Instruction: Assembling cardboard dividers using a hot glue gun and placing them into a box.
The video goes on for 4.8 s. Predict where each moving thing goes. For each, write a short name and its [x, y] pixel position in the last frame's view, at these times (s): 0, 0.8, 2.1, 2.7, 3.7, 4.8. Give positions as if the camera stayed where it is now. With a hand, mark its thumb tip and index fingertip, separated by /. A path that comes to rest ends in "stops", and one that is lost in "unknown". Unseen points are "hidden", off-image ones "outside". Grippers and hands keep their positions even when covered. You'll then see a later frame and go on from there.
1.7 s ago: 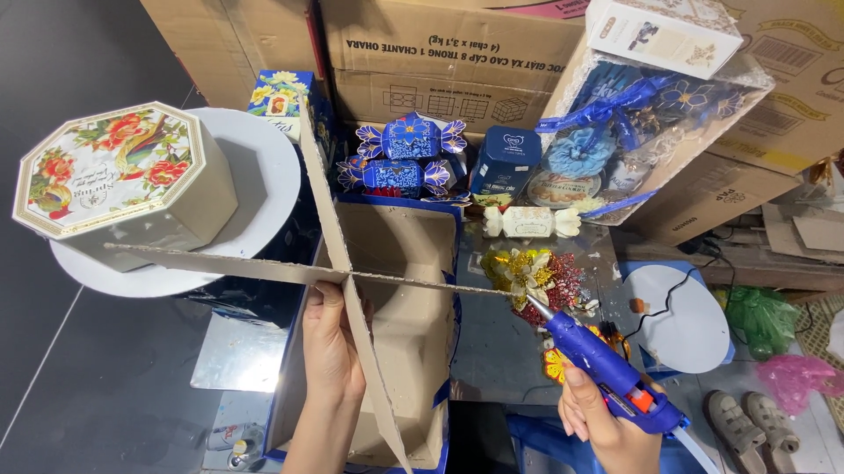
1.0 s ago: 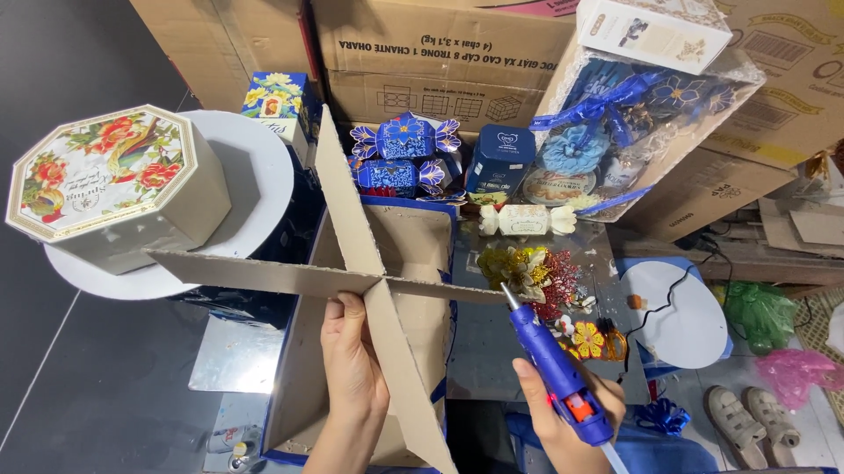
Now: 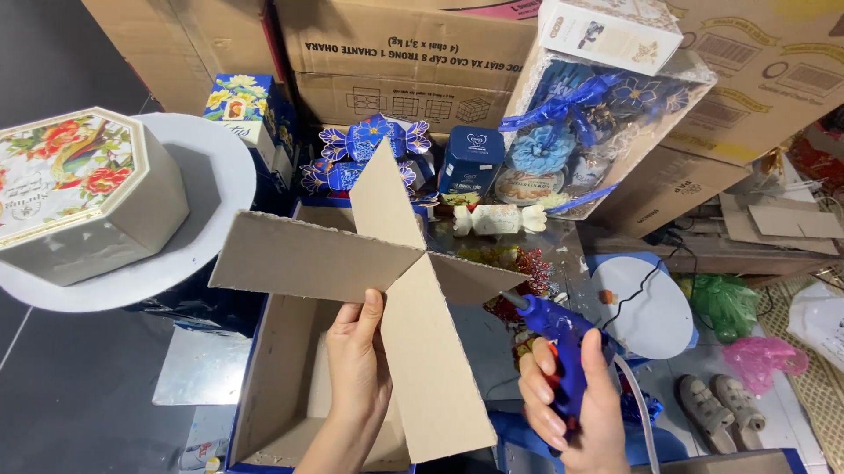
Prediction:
cross-shaped cardboard divider: [406, 270] [424, 293] [421, 300] [425, 312] [414, 297] [395, 289]
blue hot glue gun: [567, 342] [540, 355] [539, 374] [531, 370] [566, 364] [539, 380]
left hand: [373, 294]/[381, 305] [398, 307]/[401, 321] [395, 308]/[395, 322] [389, 317]/[396, 315] [381, 312]/[384, 304] [359, 306]/[357, 292]
right hand: [592, 333]/[550, 374] [526, 358]/[506, 382] [514, 377]/[512, 410] [479, 375]/[494, 356] [520, 354]/[512, 356] [497, 386]/[497, 383]

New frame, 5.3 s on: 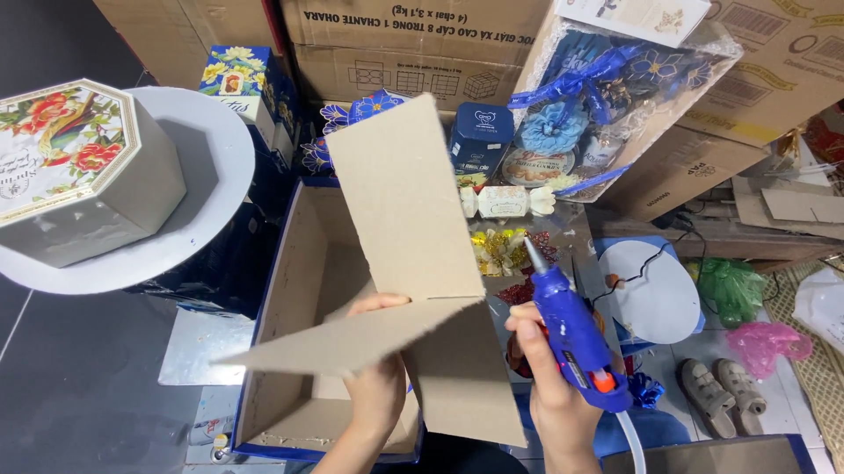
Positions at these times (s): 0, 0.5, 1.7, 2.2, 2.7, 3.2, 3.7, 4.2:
cross-shaped cardboard divider: [429, 302] [440, 313] [424, 300] [439, 313] [447, 321] [406, 289] [424, 305] [437, 314]
blue hot glue gun: [576, 336] [563, 350] [581, 335] [551, 330] [570, 341] [612, 351] [561, 352] [555, 338]
left hand: [388, 305]/[395, 303] [397, 345]/[414, 319] [394, 345]/[404, 320] [394, 337]/[410, 324] [403, 350]/[417, 329] [362, 303]/[366, 298] [381, 341]/[393, 315] [387, 342]/[404, 326]
right hand: [526, 322]/[518, 320] [514, 337]/[534, 334] [541, 323]/[538, 317] [536, 322]/[526, 304] [545, 340]/[582, 322] [564, 328]/[554, 344] [511, 336]/[530, 311] [512, 359]/[544, 333]

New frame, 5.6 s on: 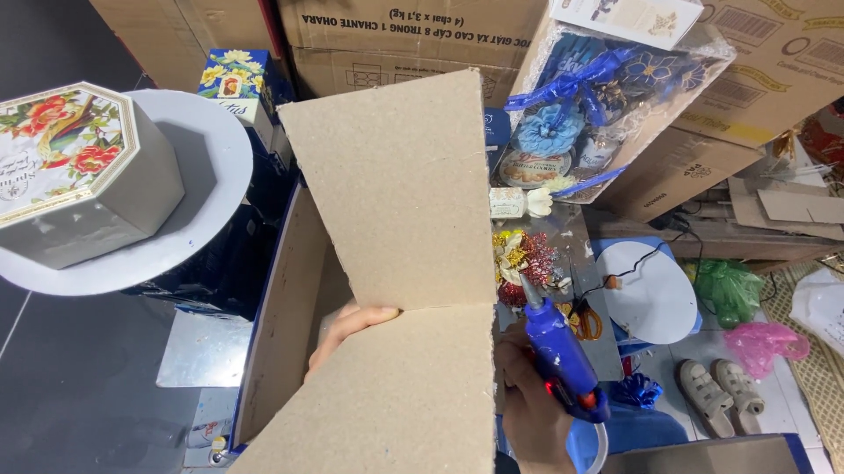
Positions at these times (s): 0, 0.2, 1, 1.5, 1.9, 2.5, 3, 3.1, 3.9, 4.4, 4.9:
cross-shaped cardboard divider: [429, 308] [404, 285] [409, 283] [364, 257] [364, 258] [375, 263] [376, 266] [383, 271] [335, 245] stops
blue hot glue gun: [562, 358] [573, 351] [547, 351] [609, 354] [606, 347] [548, 343] [541, 342] [538, 352] [628, 342] [643, 339] [567, 336]
left hand: [374, 349]/[386, 314] [362, 308]/[360, 297] [379, 337]/[365, 297] [320, 283]/[319, 275] [320, 284]/[316, 274] [328, 286]/[330, 282] [330, 287]/[335, 284] [333, 288]/[339, 286] [296, 284]/[282, 263] [291, 279]/[285, 262] [299, 277]/[286, 256]
right hand: [508, 350]/[517, 343] [515, 340]/[517, 345] [500, 342]/[519, 321] [558, 336]/[554, 352] [559, 325]/[553, 322] [501, 341]/[507, 322] [502, 343]/[507, 332] [499, 343]/[504, 333] [575, 318]/[581, 323] [589, 313]/[596, 308] [517, 333]/[520, 338]

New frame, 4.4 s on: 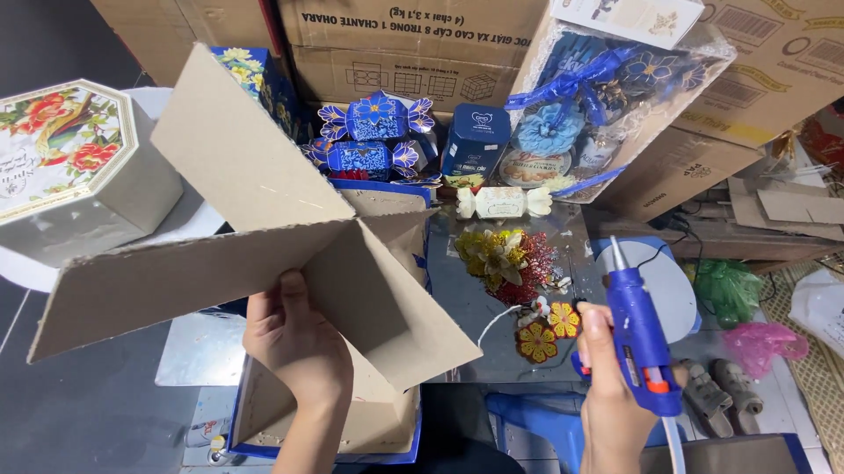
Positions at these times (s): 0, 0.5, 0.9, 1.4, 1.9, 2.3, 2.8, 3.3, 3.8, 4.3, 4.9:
cross-shaped cardboard divider: [328, 244] [334, 242] [304, 235] [400, 270] [439, 287] [436, 284] [440, 287] [439, 287] [440, 288] [437, 285] [432, 278]
blue hot glue gun: [640, 337] [563, 334] [631, 336] [682, 378] [554, 375] [552, 372] [549, 373] [549, 373] [549, 376] [548, 377] [571, 375]
left hand: [288, 277]/[282, 260] [296, 275]/[283, 254] [274, 271]/[268, 255] [378, 276]/[386, 260] [413, 288]/[417, 275] [409, 287]/[414, 268] [412, 287]/[416, 270] [410, 287]/[416, 270] [411, 287]/[415, 273] [408, 286]/[414, 270] [399, 283]/[389, 299]
right hand: [585, 311]/[592, 307] [513, 332]/[516, 337] [567, 318]/[571, 325] [651, 390]/[620, 313] [570, 355]/[498, 371] [523, 379]/[519, 413] [517, 381]/[532, 397] [524, 390]/[573, 367] [520, 390]/[552, 377] [518, 387]/[552, 381] [536, 373]/[568, 393]

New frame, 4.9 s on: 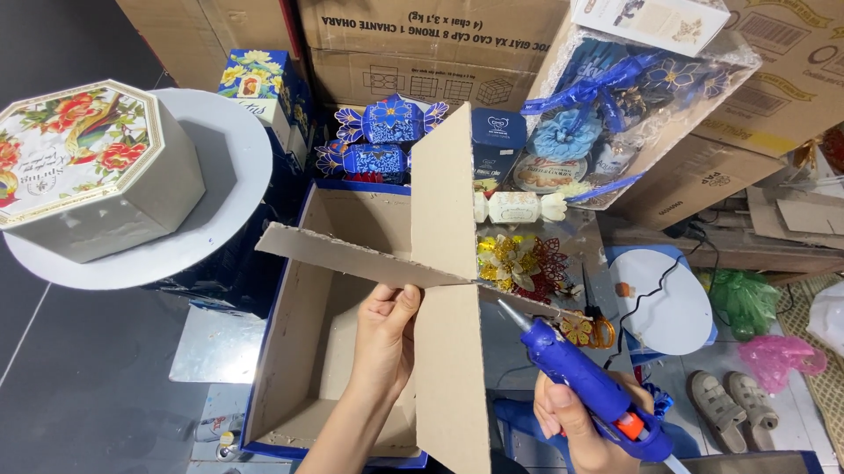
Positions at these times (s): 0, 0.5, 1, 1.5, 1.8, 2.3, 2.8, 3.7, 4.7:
blue hot glue gun: [588, 386] [573, 382] [571, 383] [572, 384] stops
left hand: [414, 287]/[403, 303] [409, 290]/[408, 276] stops
right hand: [553, 382]/[584, 404] [543, 384]/[578, 391] [537, 385]/[559, 414] [543, 393]/[592, 374] [518, 395]/[580, 377] [523, 383]/[581, 376] [525, 385]/[535, 384] [520, 378]/[554, 392] [522, 377]/[561, 389]

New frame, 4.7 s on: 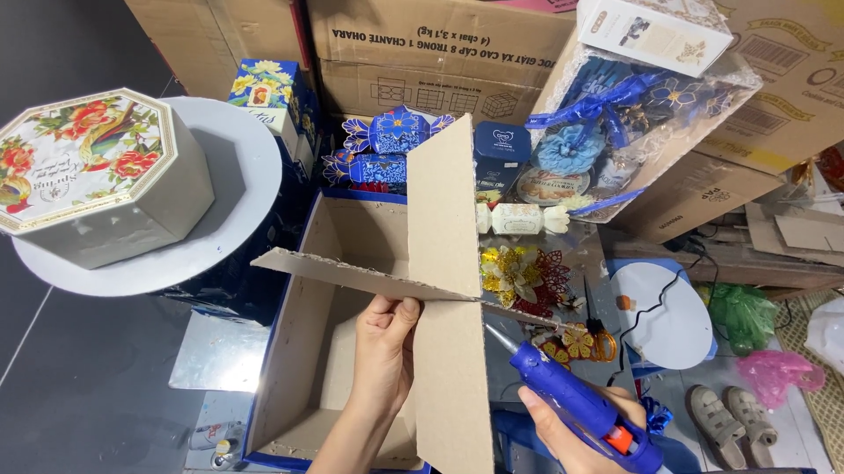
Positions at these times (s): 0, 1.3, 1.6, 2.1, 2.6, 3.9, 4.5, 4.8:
cross-shaped cardboard divider: [448, 296] [444, 302] [444, 301] [438, 294] [430, 290] [424, 290] stops
blue hot glue gun: [580, 404] [577, 420] [576, 419] [573, 412] [577, 413] [563, 410] [558, 414] [557, 416]
left hand: [414, 301]/[415, 285] [409, 304]/[409, 288] [410, 304]/[410, 287] [404, 300]/[406, 283] [396, 296]/[397, 281] [390, 297]/[391, 280] stops
right hand: [528, 392]/[566, 405] [521, 407]/[551, 406] [521, 409]/[553, 407] [521, 403]/[549, 403] [522, 405]/[547, 404] [509, 401]/[526, 414] [504, 407]/[521, 420] [504, 408]/[521, 417]

